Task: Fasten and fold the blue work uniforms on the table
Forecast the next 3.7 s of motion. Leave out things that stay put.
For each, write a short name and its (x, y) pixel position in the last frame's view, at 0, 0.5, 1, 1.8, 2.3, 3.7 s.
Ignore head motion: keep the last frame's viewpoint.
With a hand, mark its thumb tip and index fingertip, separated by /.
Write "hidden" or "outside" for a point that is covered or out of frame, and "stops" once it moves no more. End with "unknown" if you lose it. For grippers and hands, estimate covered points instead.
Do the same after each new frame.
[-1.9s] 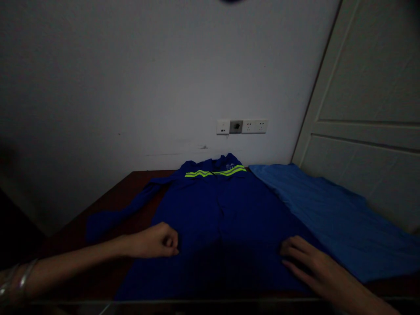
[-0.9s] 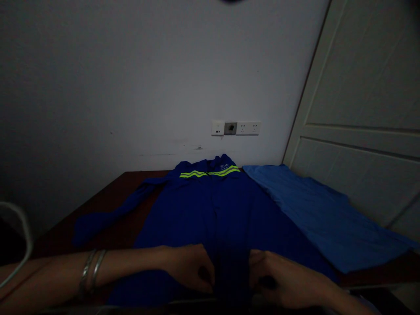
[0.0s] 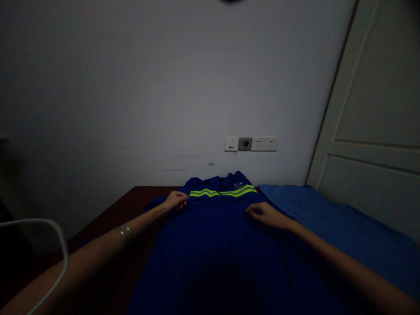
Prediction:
dark blue work jacket with reflective stripe: (226, 241) (226, 241) (222, 231) (220, 234) (222, 233) (222, 223)
left hand: (188, 198)/(188, 200) (167, 174)/(170, 174) (201, 176)/(201, 176) (207, 182)/(207, 183) (206, 172)/(205, 175) (207, 153)/(204, 159)
right hand: (253, 215)/(245, 214) (250, 181)/(248, 181) (236, 174)/(237, 174) (236, 183)/(236, 180) (237, 174)/(236, 174) (235, 153)/(236, 152)

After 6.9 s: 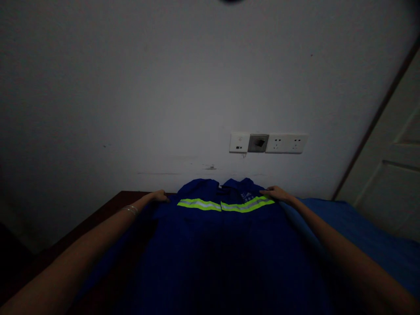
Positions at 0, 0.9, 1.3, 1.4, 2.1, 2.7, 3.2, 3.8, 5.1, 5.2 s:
dark blue work jacket with reflective stripe: (222, 254) (220, 251) (220, 254) (218, 255) (219, 255) (215, 249) (214, 256) (214, 273) (211, 279) (212, 278)
left hand: (170, 201)/(166, 202) (167, 194)/(167, 192) unknown
right hand: (260, 192)/(265, 198) (262, 187)/(265, 186) (260, 185)/(261, 193) (262, 184)/(259, 191) (263, 183)/(263, 179) (264, 180)/(265, 178) (224, 214)/(220, 208) outside (302, 260)/(306, 260) (302, 262)/(307, 264)

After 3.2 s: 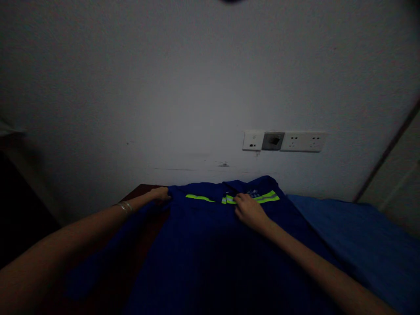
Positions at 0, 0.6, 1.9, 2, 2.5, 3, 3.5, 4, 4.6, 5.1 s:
dark blue work jacket with reflective stripe: (226, 247) (228, 259) (224, 264) (225, 264) (224, 262) (229, 266) (232, 267) (230, 261) (231, 256) (225, 241)
left hand: (171, 199)/(164, 202) (166, 208)/(164, 212) (222, 221)/(221, 218) (223, 222)/(222, 219) (212, 235)/(226, 223) (230, 222)/(234, 216) (291, 201)/(293, 200) (274, 185)/(273, 185) (290, 204)/(290, 202) (287, 236)/(282, 218)
right hand: (237, 207)/(234, 202) outside/(142, 307) (317, 256)/(322, 256) (317, 258)/(323, 260) (345, 251)/(345, 252) (355, 209)/(352, 206) (325, 211)/(320, 202) (361, 303)/(350, 295) outside (370, 217)/(357, 214)

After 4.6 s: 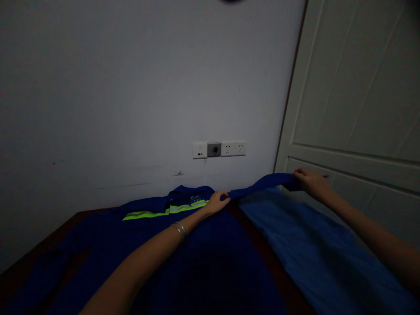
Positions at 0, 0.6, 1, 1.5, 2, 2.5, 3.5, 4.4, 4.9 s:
dark blue work jacket with reflective stripe: (182, 257) (183, 249) (182, 248) (181, 246) (180, 251) (178, 259) (174, 285) (175, 282) (167, 292)
left hand: (226, 198)/(227, 197) (228, 224)/(226, 211) (228, 225)/(226, 209) (220, 217)/(221, 208) (199, 211)/(201, 204) (194, 216)/(194, 209) (92, 261)/(97, 258) (103, 245)/(98, 251) (102, 239)/(98, 243)
right hand: (298, 183)/(291, 180) (273, 196)/(268, 196) unknown

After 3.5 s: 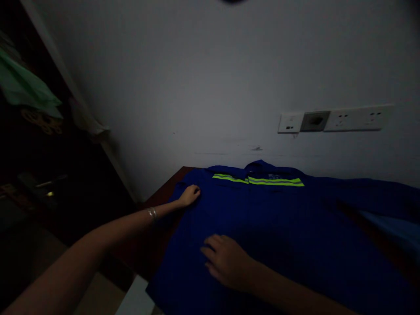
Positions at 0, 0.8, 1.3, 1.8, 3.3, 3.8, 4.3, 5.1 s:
dark blue work jacket with reflective stripe: (253, 232) (251, 231) (249, 232) (248, 231) (257, 248) (255, 248) (255, 248) (256, 253)
left hand: (200, 192)/(201, 191) (201, 186)/(199, 189) (200, 182)/(198, 184) (200, 185)/(201, 183) (186, 314)/(183, 307) (221, 251)/(227, 238) (194, 291)/(214, 275) outside

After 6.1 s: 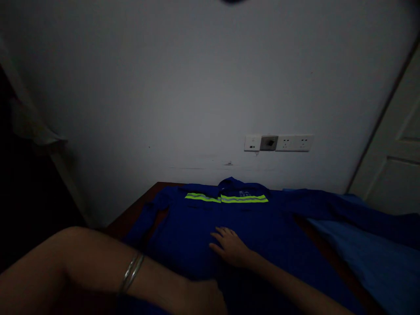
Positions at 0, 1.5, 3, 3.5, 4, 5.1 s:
right hand: (212, 242)/(211, 231) (235, 166)/(235, 166) (254, 184)/(254, 185) (250, 184)/(251, 186) (252, 182)/(253, 180) unknown

